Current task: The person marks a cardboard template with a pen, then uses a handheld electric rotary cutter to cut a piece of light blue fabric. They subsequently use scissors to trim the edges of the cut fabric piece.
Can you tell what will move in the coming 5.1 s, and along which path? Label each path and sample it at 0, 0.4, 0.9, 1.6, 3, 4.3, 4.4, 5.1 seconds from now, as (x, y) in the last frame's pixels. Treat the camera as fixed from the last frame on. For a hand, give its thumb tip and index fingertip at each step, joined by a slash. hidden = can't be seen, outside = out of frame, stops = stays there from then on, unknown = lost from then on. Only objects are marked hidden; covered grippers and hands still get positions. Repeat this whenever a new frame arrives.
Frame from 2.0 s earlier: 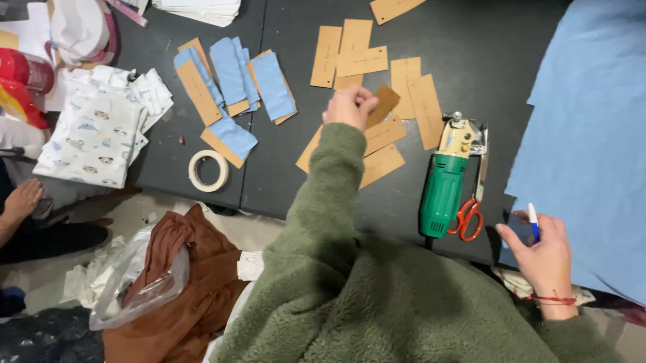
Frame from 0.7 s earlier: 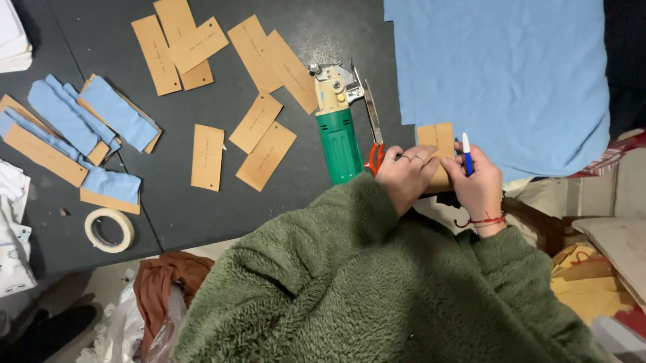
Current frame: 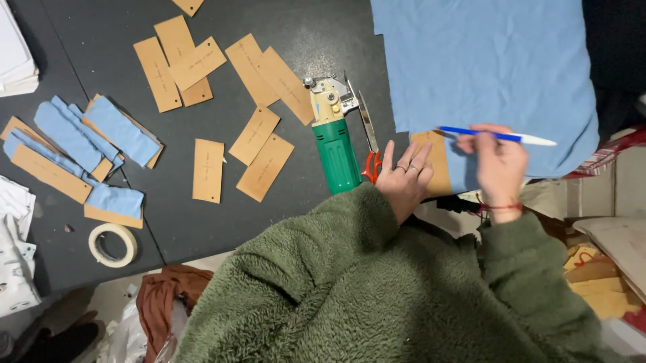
blue and white pen: (497, 136) (469, 127) (471, 165) (487, 244) (433, 184) (453, 191) (454, 192) (495, 184)
brown cardboard template: (432, 161) (435, 165) (428, 164) (425, 163) (189, 222) (210, 229) (168, 221) (168, 221)
left hand: (428, 186)/(426, 163) (427, 178)/(423, 170) (427, 174)/(424, 169) (425, 176)/(422, 171) (149, 234)/(129, 228) (161, 210)/(154, 204) (171, 200)/(166, 194) (248, 91)/(212, 57)
right hand: (496, 126)/(476, 129) (446, 129)/(447, 127) (455, 151)/(456, 141) (454, 223)/(456, 208) (405, 194)/(405, 179) (420, 193)/(425, 183) (422, 193)/(428, 183) (457, 187)/(465, 177)

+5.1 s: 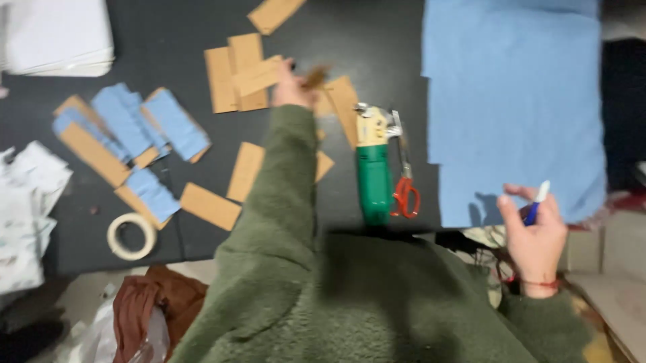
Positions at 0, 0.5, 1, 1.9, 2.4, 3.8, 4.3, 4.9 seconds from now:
blue and white pen: (537, 204) (549, 189) (534, 191) (545, 155) (565, 158) (531, 185) (388, 151) (357, 141)
green electric rotary cutter: (373, 161) (373, 161) (373, 161) (373, 161) (373, 161) (373, 161) (373, 161) (417, 195)
brown cardboard template: (316, 78) (499, 175) (489, 188) (488, 192) (486, 186) (453, 182) (203, 195) (205, 183)
left hand: (313, 95)/(290, 61) (508, 186)/(501, 150) (463, 191)/(477, 183) (467, 207)/(479, 202) (475, 208)/(478, 199) (439, 180)/(443, 168) (221, 215)/(223, 204) (305, 195)/(311, 189)
right hand: (501, 203)/(509, 196) (505, 194)/(515, 180) (494, 204)/(506, 192) (503, 157)/(501, 156) (525, 159)/(523, 157) (521, 177)/(516, 176) (407, 179)/(419, 159) (404, 218)/(423, 184)

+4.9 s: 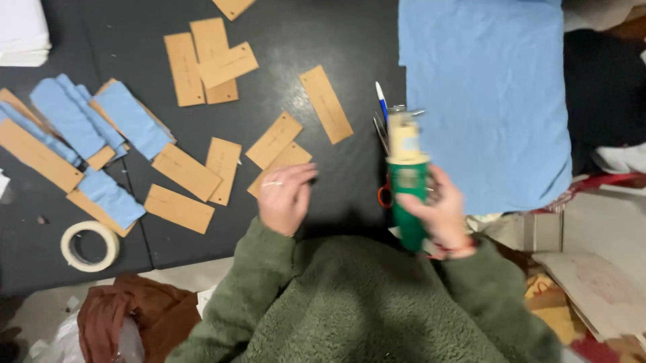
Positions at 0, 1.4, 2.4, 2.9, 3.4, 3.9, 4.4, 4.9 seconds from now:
green electric rotary cutter: (408, 176) (468, 261) (470, 260) (470, 251) (467, 238) (466, 225) (466, 209) (480, 199)
left hand: (303, 182)/(311, 174) (416, 216)/(422, 213) (415, 217)/(426, 216) (417, 218)/(424, 221) (414, 221)/(419, 220) (415, 224)/(418, 221) stops
right hand: (404, 197)/(416, 164) (456, 277)/(461, 262) (458, 276)/(466, 260) (457, 267)/(464, 254) (453, 253)/(459, 245) (451, 239)/(454, 234) (450, 225)/(452, 219) (468, 217)/(470, 205)

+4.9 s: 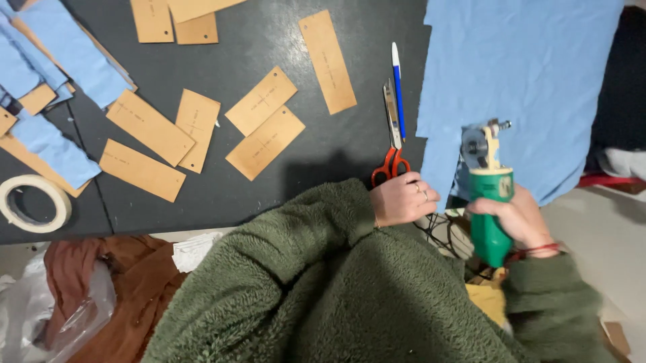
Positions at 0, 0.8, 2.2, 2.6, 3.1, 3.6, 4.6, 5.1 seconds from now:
green electric rotary cutter: (491, 187) (517, 152) (494, 143) (491, 141) (507, 144) (512, 152) (494, 179) (488, 162)
small light blue fabric piece: (440, 169) (438, 170) (442, 170) (443, 170) (434, 168) (428, 159) (263, 145) (95, 126)
left hand: (424, 210)/(430, 205) (423, 215)/(439, 208) (432, 212)/(448, 204) (438, 213)/(451, 205) (436, 207)/(440, 203) (414, 178)/(422, 169) (232, 161)/(238, 147) (98, 182)/(103, 166)
right hand: (479, 206)/(482, 193) (533, 187)/(525, 148) (512, 179)/(496, 134) (508, 178)/(493, 130) (518, 183)/(503, 141) (521, 189)/(509, 144) (481, 213)/(477, 191) (471, 188)/(470, 172)

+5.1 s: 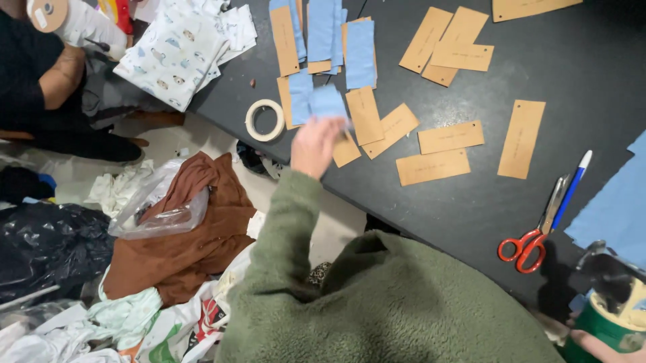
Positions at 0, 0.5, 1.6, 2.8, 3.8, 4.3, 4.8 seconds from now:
green electric rotary cutter: (611, 318) (629, 355) outside outside outside outside outside
small light blue fabric piece: (328, 106) (342, 144) stops
small light blue fabric piece: hidden hidden hidden hidden hidden (590, 305) (603, 316)
left hand: (333, 126)/(341, 120) (467, 214)/(469, 210) (543, 308)/(567, 316) (540, 311)/(569, 324) (528, 314)/(555, 326) (530, 320)/(561, 335) (543, 330)/(573, 342)
right hand: (576, 334)/(582, 318) (634, 361)/outside outside outside outside outside (629, 362)/(635, 362)

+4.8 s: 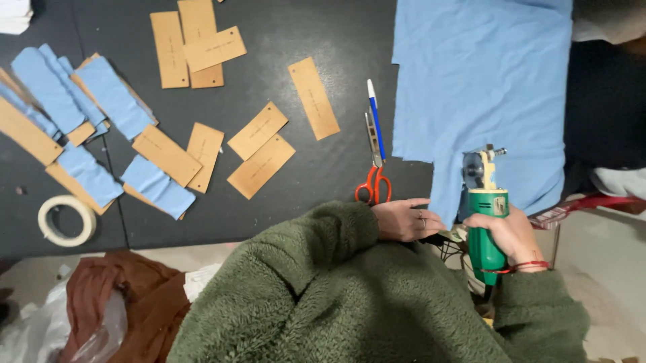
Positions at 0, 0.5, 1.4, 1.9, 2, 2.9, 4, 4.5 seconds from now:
green electric rotary cutter: (488, 206) (521, 182) (507, 164) (498, 163) (498, 162) (478, 160) (514, 189) (486, 177)
small light blue fabric piece: (446, 196) (443, 193) (448, 190) (448, 189) (448, 189) (450, 189) (422, 186) (277, 171)
left hand: (418, 233)/(439, 229) (415, 238)/(433, 235) (420, 236)/(435, 235) (421, 237)/(437, 234) (422, 237)/(437, 234) (445, 236)/(457, 235) (405, 212)/(412, 197) (255, 197)/(254, 187)
right hand: (473, 221)/(478, 216) (531, 216)/(517, 172) (525, 196)/(513, 166) (515, 195)/(498, 162) (513, 195)/(496, 162) (495, 193)/(483, 159) (521, 218)/(508, 179) (492, 212)/(487, 189)

